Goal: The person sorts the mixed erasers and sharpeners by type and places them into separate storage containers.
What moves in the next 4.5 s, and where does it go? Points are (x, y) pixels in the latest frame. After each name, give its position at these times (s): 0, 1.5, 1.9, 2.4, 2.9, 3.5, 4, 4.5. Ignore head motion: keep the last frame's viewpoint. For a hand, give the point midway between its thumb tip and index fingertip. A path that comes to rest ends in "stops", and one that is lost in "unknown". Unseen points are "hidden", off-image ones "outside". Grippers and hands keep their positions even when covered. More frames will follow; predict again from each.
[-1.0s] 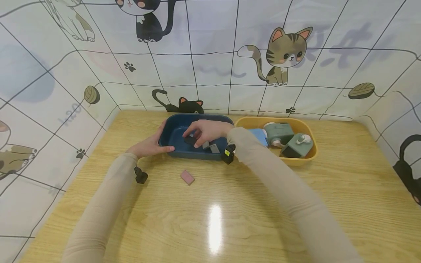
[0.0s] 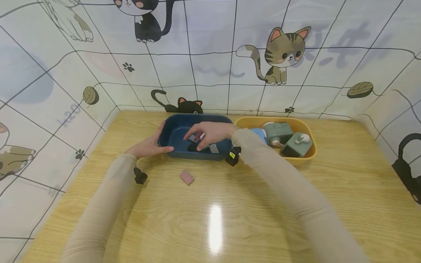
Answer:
right hand: (194, 145) (194, 163) (192, 168) (189, 175) (186, 178) (186, 180) (186, 183) (187, 185)

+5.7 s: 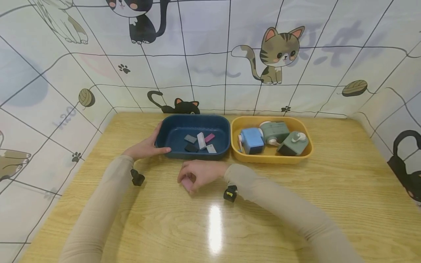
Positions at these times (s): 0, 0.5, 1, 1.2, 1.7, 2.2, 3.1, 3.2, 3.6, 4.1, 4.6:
light pink eraser: (187, 184) (188, 180) (189, 173) (189, 171) (188, 165) (187, 158) (191, 143) (191, 142) (190, 136) (189, 133) (189, 129)
right hand: (186, 188) (186, 184) (188, 177) (187, 175) (186, 170) (186, 162) (189, 146) (189, 144) (189, 138) (187, 134) (188, 130)

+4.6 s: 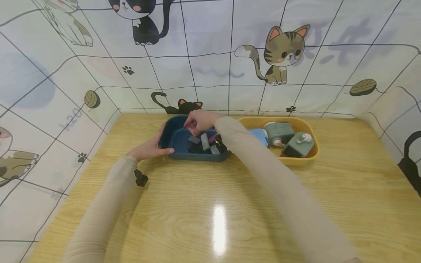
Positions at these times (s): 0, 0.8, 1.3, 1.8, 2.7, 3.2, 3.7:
light pink eraser: (193, 129) (183, 132) (181, 143) stops
left hand: (172, 135) (172, 135) (172, 135) (172, 135) (170, 126) (175, 129) unknown
right hand: (191, 130) (184, 132) (183, 132) (180, 134) (192, 133) (206, 139) unknown

